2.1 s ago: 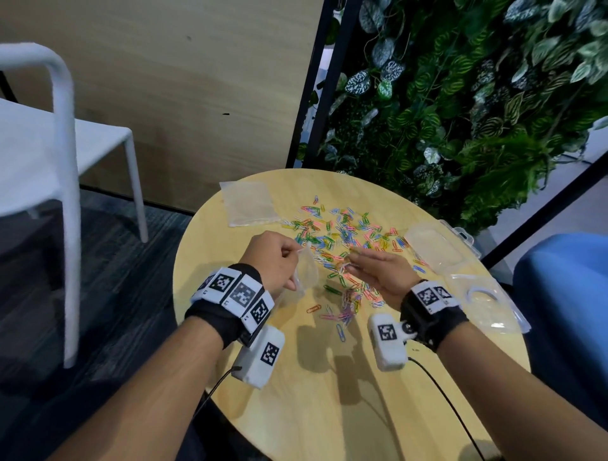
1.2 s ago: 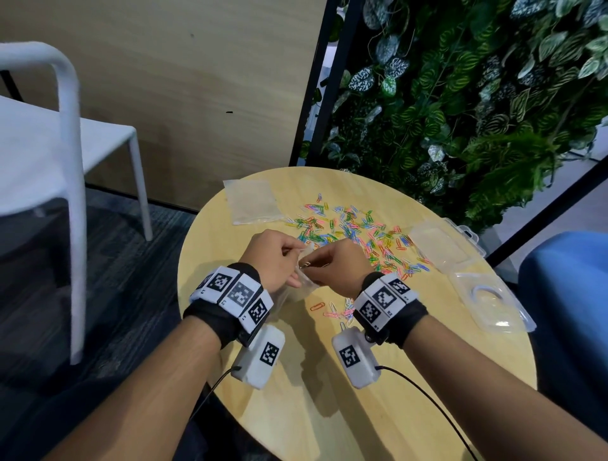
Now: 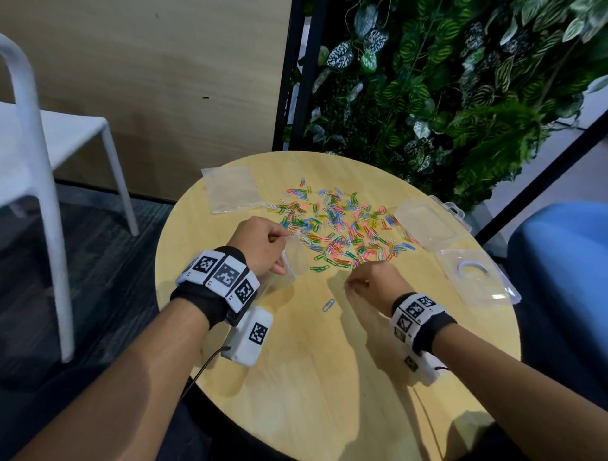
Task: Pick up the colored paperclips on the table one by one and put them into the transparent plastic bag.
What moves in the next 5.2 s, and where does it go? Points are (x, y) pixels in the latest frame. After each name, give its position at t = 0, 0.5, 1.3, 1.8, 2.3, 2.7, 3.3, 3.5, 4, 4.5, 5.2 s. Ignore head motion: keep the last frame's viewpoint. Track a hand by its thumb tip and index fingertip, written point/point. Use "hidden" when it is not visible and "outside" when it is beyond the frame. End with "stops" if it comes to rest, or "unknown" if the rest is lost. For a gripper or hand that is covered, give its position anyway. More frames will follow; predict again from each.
transparent plastic bag: (292, 260) (298, 262) (265, 273) (229, 249) (243, 250) (264, 246) (263, 260) (257, 260) (242, 251) (249, 242) (279, 248)
left hand: (283, 237)/(293, 234) (290, 236)/(298, 234) (262, 231)/(275, 228) (217, 210)/(233, 208) (233, 214)/(248, 212) (253, 221)/(266, 219) (258, 221)/(267, 220) (253, 222)/(264, 220) (225, 214)/(239, 212) (229, 211)/(243, 210) (267, 226)/(279, 226)
right hand: (354, 282)/(348, 284) (336, 230)/(330, 229) (280, 252)/(279, 247) (251, 253)/(249, 243) (309, 238)/(303, 244) (322, 198)/(321, 196) (276, 240)/(270, 233) (268, 237)/(264, 234) (288, 213)/(272, 212) (289, 286)/(291, 257) (359, 279)/(361, 278)

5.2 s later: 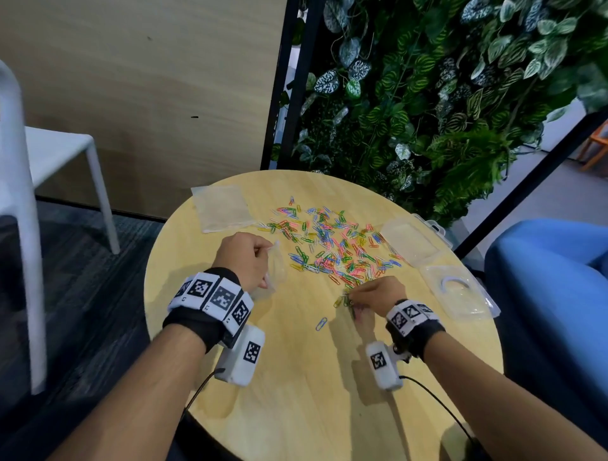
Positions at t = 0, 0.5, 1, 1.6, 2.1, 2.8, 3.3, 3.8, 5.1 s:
transparent plastic bag: (274, 268) (291, 285) (283, 274) (279, 269) (287, 271) (284, 283) (283, 285) (285, 272) (296, 288)
left hand: (262, 247)/(273, 246) (290, 254)/(298, 253) (271, 247)/(281, 248) (265, 241)/(277, 240) (273, 245)/(284, 244) (279, 247)/(289, 247) (282, 246)/(290, 246) (277, 248)/(286, 245) (295, 253)/(302, 252)
right hand: (350, 297)/(352, 296) (308, 267)/(304, 267) (304, 250)/(300, 249) (332, 273)/(323, 274) (353, 241)/(351, 239) (289, 260)/(287, 265) (294, 265)/(288, 260) (353, 324)/(339, 298) (310, 275)/(305, 267)

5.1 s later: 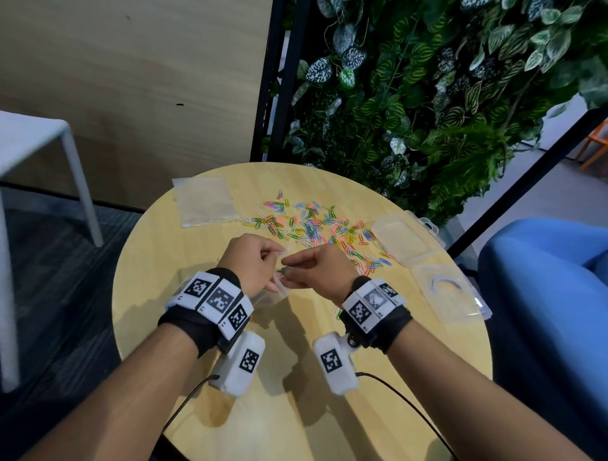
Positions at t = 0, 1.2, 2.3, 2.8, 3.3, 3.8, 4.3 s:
transparent plastic bag: (275, 288) (277, 273) (278, 288) (190, 270) (212, 264) (260, 271) (290, 279)
left hand: (274, 250)/(283, 250) (269, 245)/(281, 243) (276, 252)/(285, 252) (165, 226)/(188, 226) (196, 230)/(218, 233) (249, 239)/(267, 245) (282, 250)/(296, 251)
right hand: (291, 274)/(286, 266) (359, 270)/(354, 271) (286, 272)/(282, 274) (255, 253)/(238, 240) (284, 287)/(279, 263) (346, 276)/(341, 282) (310, 255)/(309, 253)

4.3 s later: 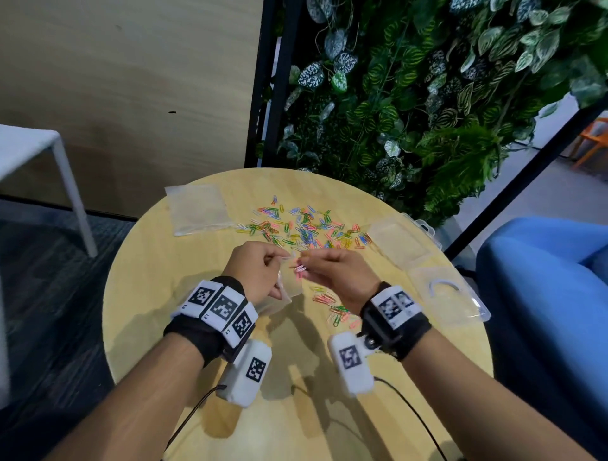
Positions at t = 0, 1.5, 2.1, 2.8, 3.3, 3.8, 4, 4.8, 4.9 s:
transparent plastic bag: (285, 287) (262, 284) (280, 284) (271, 298) (262, 284) (255, 286) (261, 284) (284, 283) (287, 284)
left hand: (276, 258)/(290, 258) (256, 249)/(271, 247) (273, 263)/(278, 263) (273, 260)/(285, 261) (257, 248)/(270, 249) (249, 247)/(264, 247) (256, 246)/(271, 247) (272, 250)/(287, 250) (276, 251)/(290, 251)
right hand: (305, 261)/(303, 259) (326, 293)/(333, 283) (341, 261)/(335, 262) (288, 279)/(279, 276) (330, 262)/(336, 251) (307, 284)/(339, 267) (324, 278)/(326, 275) (344, 249)/(342, 248) (326, 249)/(323, 245)

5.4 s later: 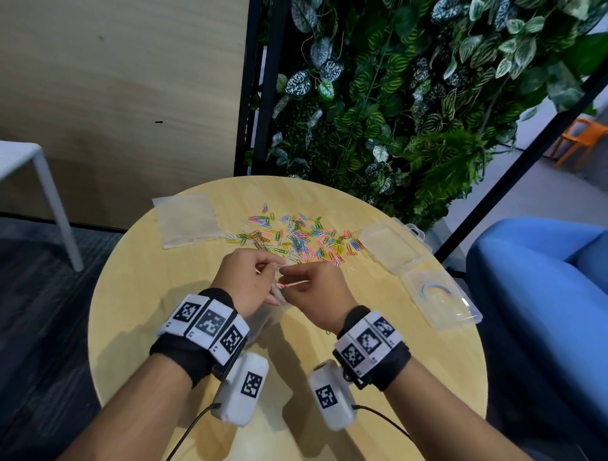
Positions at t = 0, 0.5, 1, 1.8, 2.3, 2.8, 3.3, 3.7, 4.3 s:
transparent plastic bag: (271, 306) (251, 296) (239, 298) (254, 295) (275, 292) (273, 304) (263, 278) (257, 284) (272, 286)
left hand: (271, 263)/(285, 263) (241, 254)/(257, 253) (225, 255)/(242, 253) (247, 256)/(261, 256) (267, 265)/(277, 273) (274, 265)/(283, 265) (250, 242)/(264, 239) (248, 253)/(256, 258) (265, 259)/(274, 261)
right hand: (289, 289)/(279, 275) (316, 340)/(350, 310) (312, 284)/(334, 297) (326, 297)/(330, 305) (334, 264)/(331, 262) (289, 287)/(279, 275) (343, 253)/(349, 241) (336, 242)/(339, 237) (349, 266)/(349, 271)

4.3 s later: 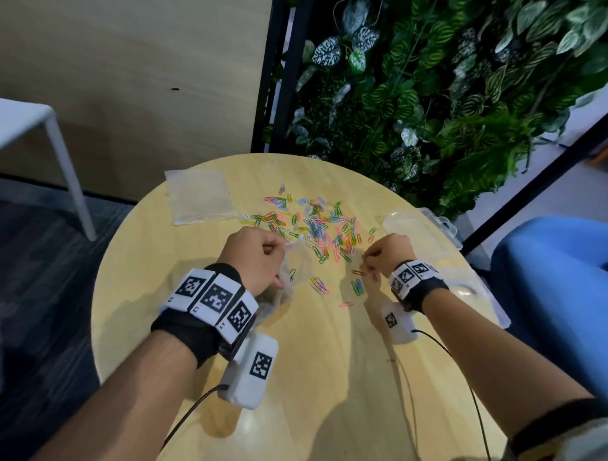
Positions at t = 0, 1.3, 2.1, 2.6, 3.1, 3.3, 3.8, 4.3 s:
transparent plastic bag: (288, 275) (293, 285) (280, 273) (296, 277) (294, 286) (289, 285) (286, 274) (292, 274)
left hand: (282, 246)/(292, 248) (287, 244)/(302, 244) (272, 232)/(285, 230) (292, 241)/(304, 240) (299, 243)/(306, 245) (292, 238)/(302, 239) (278, 235)/(291, 233) (283, 237)/(297, 238)
right hand: (369, 258)/(369, 263) (370, 282)/(384, 269) (341, 248)/(343, 257) (350, 238)/(347, 239) (312, 266)/(303, 256) (299, 252)/(295, 253) (364, 230)/(368, 218) (328, 273)/(331, 260)

